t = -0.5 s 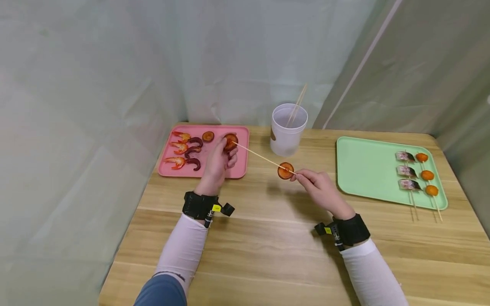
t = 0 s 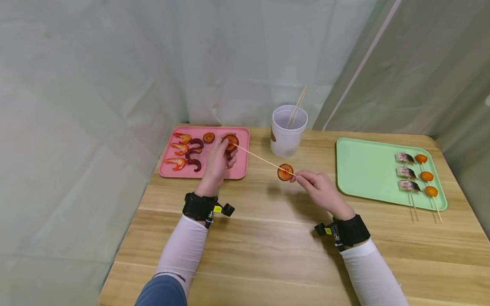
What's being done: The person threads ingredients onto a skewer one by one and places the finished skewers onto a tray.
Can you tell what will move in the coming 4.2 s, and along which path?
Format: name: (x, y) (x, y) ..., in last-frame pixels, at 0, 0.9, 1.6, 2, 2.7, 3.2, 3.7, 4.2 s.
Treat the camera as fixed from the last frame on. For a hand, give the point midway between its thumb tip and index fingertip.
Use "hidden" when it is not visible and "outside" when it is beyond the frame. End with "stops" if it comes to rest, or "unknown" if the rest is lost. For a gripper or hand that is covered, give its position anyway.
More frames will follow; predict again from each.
round brown mushroom cap: (231, 143) (250, 150) (265, 159) (266, 159) (268, 159) (271, 158) stops
left hand: (222, 137) (245, 146) (262, 157) (262, 157) (262, 156) (252, 154) (209, 135) (199, 130)

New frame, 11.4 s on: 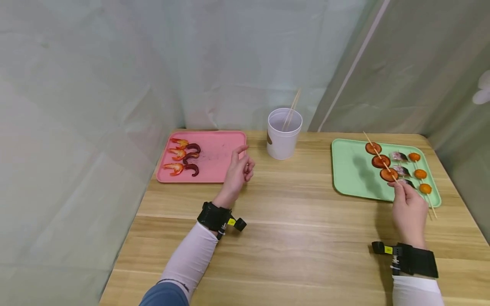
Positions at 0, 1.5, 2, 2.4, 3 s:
round brown mushroom cap: (389, 174) (388, 184) stops
round brown mushroom cap: (381, 162) (385, 171) stops
round brown mushroom cap: (374, 148) (382, 160) stops
left hand: (239, 150) (240, 151) (239, 150) (236, 147) (241, 133)
right hand: (388, 184) (388, 194) (390, 197) (393, 194) (326, 154)

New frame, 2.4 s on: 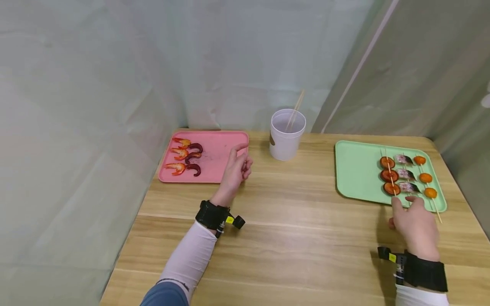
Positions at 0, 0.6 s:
left hand: (238, 148) (244, 134)
right hand: (397, 198) (330, 156)

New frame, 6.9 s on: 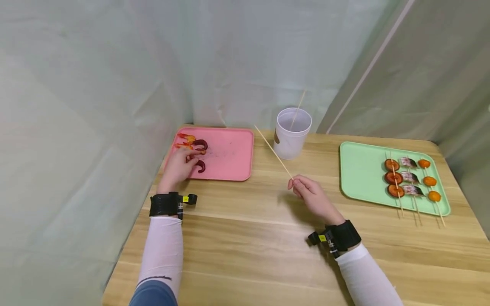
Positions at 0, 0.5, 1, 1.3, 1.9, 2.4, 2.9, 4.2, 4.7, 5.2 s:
bamboo skewer: (276, 155) (274, 155) (275, 154) (279, 150) (273, 153) (269, 164) (269, 163) (270, 156) stops
dark red octopus tentacle: (200, 163) (200, 163) (201, 162) (203, 150) (229, 136) (248, 137) (244, 133) (294, 168) stops
left hand: (190, 155) (191, 161) (192, 160) (194, 150) (223, 141) (231, 142) (227, 141) (280, 175) (278, 170) (250, 152)

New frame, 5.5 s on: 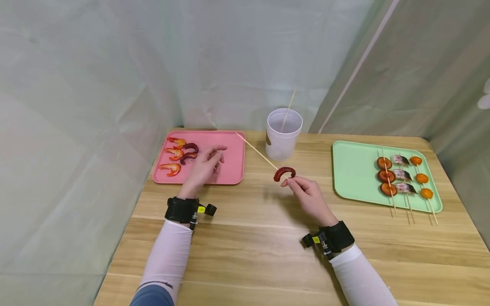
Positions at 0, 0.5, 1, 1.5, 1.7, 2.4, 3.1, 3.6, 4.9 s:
dark red octopus tentacle: (188, 156) (188, 156) (190, 155) (192, 157) (192, 157) (202, 145) (231, 143) (238, 145) (238, 141)
left hand: (215, 150) (181, 149) (183, 154) (186, 156) (186, 155) (198, 143) (224, 139) (225, 142) (221, 138)

